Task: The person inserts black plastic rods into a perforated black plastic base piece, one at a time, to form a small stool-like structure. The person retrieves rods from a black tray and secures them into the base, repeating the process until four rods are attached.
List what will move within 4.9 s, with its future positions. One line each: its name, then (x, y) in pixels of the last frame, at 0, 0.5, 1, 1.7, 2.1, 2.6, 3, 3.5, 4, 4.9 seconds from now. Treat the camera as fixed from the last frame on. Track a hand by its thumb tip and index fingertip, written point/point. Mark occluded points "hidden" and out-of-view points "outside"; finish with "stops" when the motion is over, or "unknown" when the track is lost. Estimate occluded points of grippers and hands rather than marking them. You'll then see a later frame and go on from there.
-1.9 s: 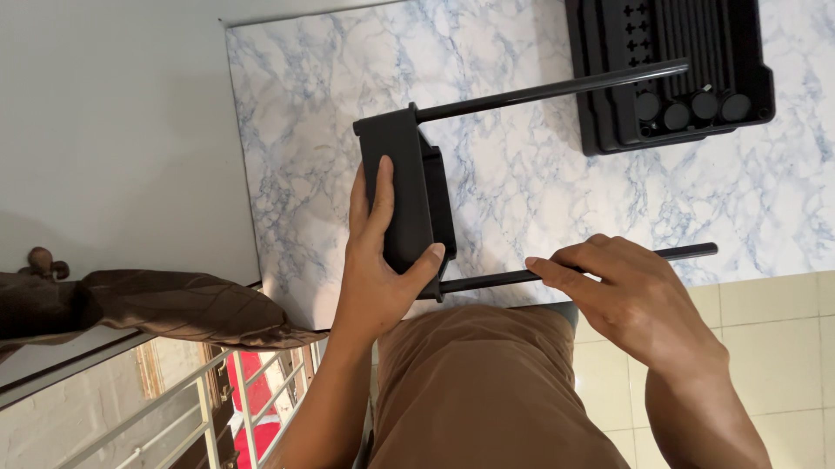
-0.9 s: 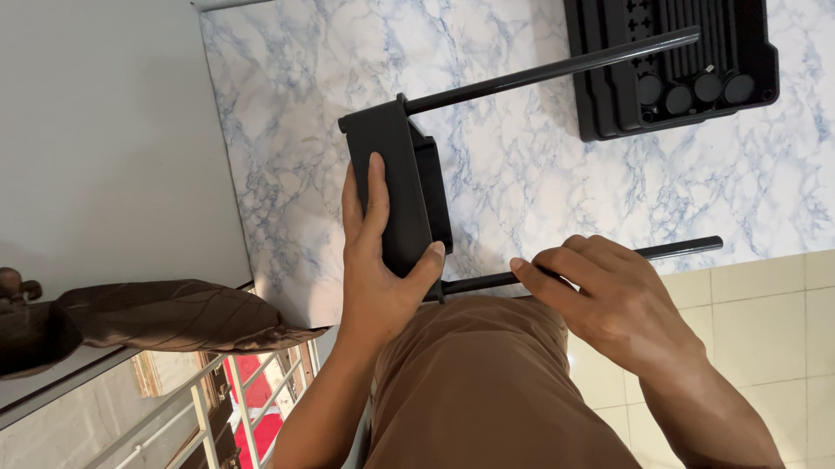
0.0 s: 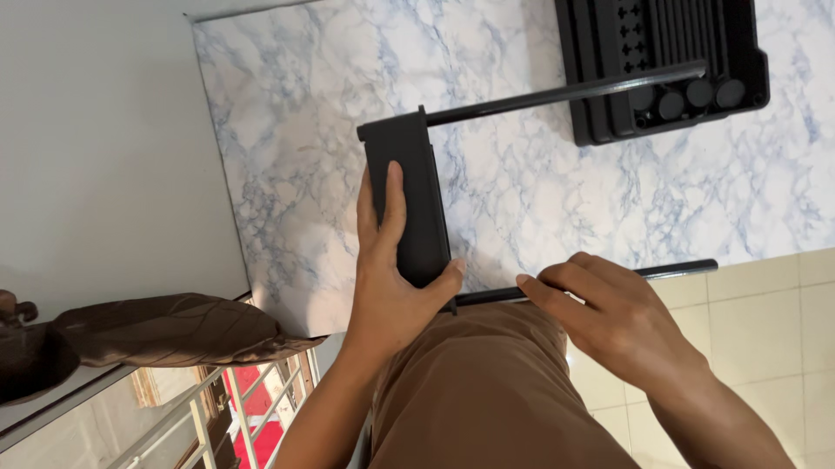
right hand: (543, 302)/(522, 273) (480, 311)/(474, 286) (493, 310)/(476, 292) (490, 314)/(494, 283) (485, 309)/(489, 290) (485, 311)/(490, 289) (496, 317)/(478, 297) (476, 314)/(478, 281) (502, 310)/(501, 281) (609, 284)/(633, 264)

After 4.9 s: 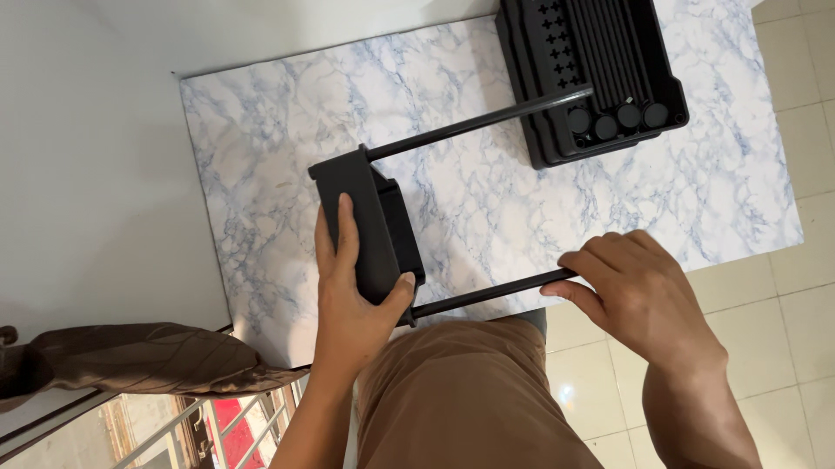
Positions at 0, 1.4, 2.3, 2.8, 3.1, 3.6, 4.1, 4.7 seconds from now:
left hand: (407, 278)/(342, 194) (414, 263)/(368, 200) (410, 272)/(366, 198) (405, 270)/(369, 200) stops
right hand: (549, 288)/(569, 268) (443, 319)/(428, 300) (455, 313)/(451, 282) (493, 297)/(493, 279) (506, 295)/(502, 264) (538, 280)/(550, 261) (531, 302)/(537, 272) (443, 322)/(441, 292)

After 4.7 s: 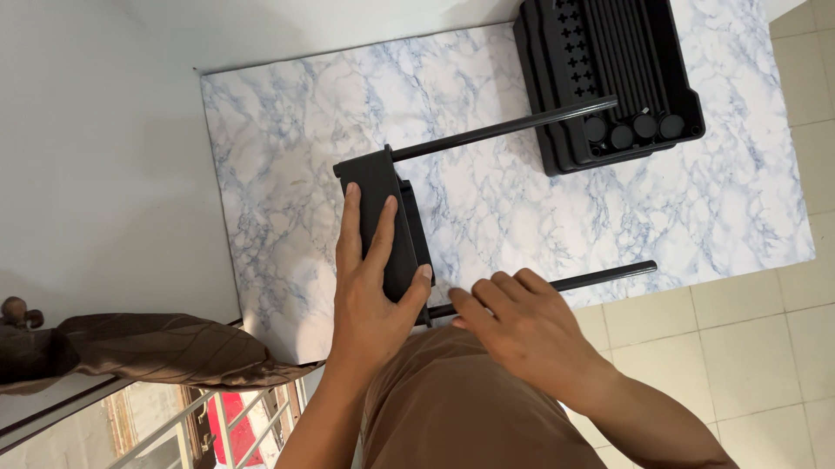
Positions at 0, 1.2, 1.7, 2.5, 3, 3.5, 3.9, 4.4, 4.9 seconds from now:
right hand: (457, 321)/(456, 292) (476, 313)/(477, 283) (479, 313)/(480, 284) (514, 299)/(525, 270) (547, 292)/(582, 284) (502, 306)/(512, 280) (444, 324)/(439, 294) (447, 320)/(442, 303) (462, 314)/(472, 293)

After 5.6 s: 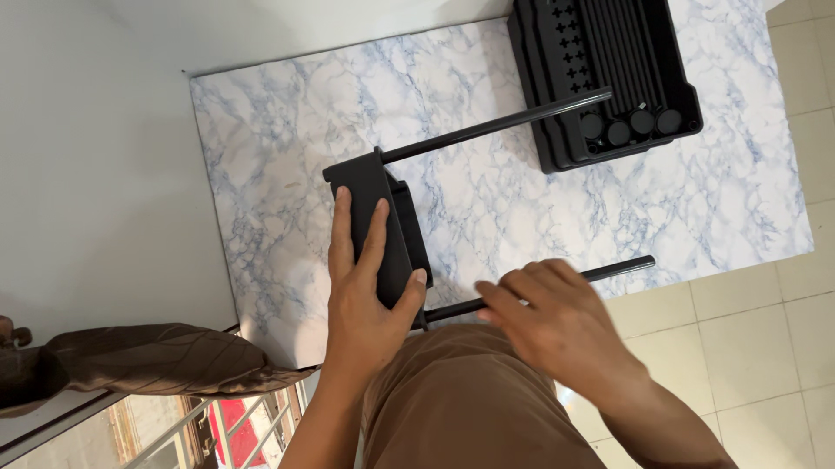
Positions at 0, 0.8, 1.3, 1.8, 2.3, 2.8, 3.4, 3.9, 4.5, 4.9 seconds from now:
right hand: (481, 314)/(483, 288) (533, 298)/(546, 269) (553, 295)/(566, 276) (480, 321)/(484, 289) (453, 326)/(429, 304) (455, 324)/(451, 290) (468, 319)/(465, 290) (507, 304)/(512, 287) (552, 294)/(563, 270) (542, 306)/(553, 275)

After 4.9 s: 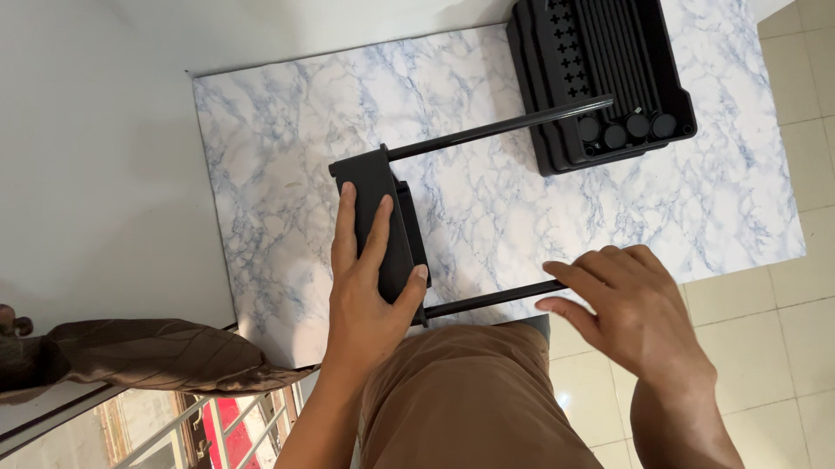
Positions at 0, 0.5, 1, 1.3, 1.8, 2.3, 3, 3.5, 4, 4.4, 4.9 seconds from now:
black perforated plastic basket base: (380, 240) (377, 241) (379, 240) (377, 240) (377, 239) (377, 239) (378, 239) (374, 240) (361, 217) (350, 235) (339, 245)
black plastic rod: (538, 288) (539, 285) (541, 289) (538, 285) (539, 285) (538, 282) (538, 283) (531, 285) (519, 263) (502, 236) (471, 67)
left hand: (421, 273)/(388, 200) (418, 272)/(385, 199) (419, 274)/(388, 202) (420, 272)/(387, 199) (419, 272)/(386, 197) (418, 272)/(383, 200) (419, 272)/(386, 200) (357, 306)/(341, 222) (422, 318)/(367, 277) (391, 317)/(337, 274) (370, 273)/(312, 218)
right hand: (540, 305)/(552, 274) (449, 325)/(446, 294) (452, 322)/(434, 303) (456, 321)/(451, 287) (470, 310)/(469, 289) (523, 296)/(529, 268) (555, 290)/(568, 263) (546, 289)/(569, 277) (531, 272)/(559, 260) (522, 250)/(535, 233) (438, 342)/(429, 300)

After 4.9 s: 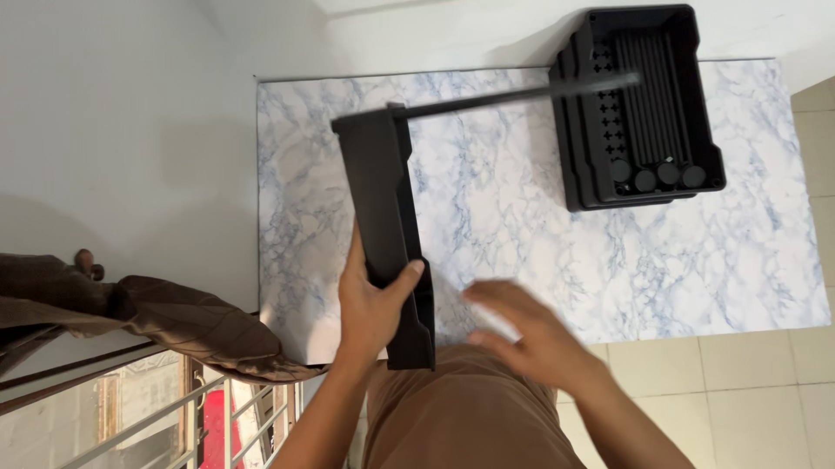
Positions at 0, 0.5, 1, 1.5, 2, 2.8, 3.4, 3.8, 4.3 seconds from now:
black perforated plastic basket base: (389, 234) (394, 240) (406, 285) (402, 297) (398, 248) (360, 247) (369, 253) stops
black plastic rod: (522, 95) (479, 68) (467, 161) (462, 202) (465, 200) (457, 200) (473, 199) stops
left hand: (415, 263)/(369, 206) (402, 235)/(382, 192) (374, 313)/(353, 234) (387, 266)/(362, 216) (378, 194)/(365, 169) (359, 260)/(316, 213) (350, 361)/(343, 332) (524, 330)/(536, 320) (577, 261)/(585, 251)
right hand: (469, 339)/(464, 298) (437, 376)/(434, 360) (436, 333)/(415, 300) (419, 257)/(399, 241) (424, 299)/(406, 267) (429, 325)/(404, 303) (496, 287)/(463, 292) (566, 280)/(547, 270) (629, 267)/(615, 252)

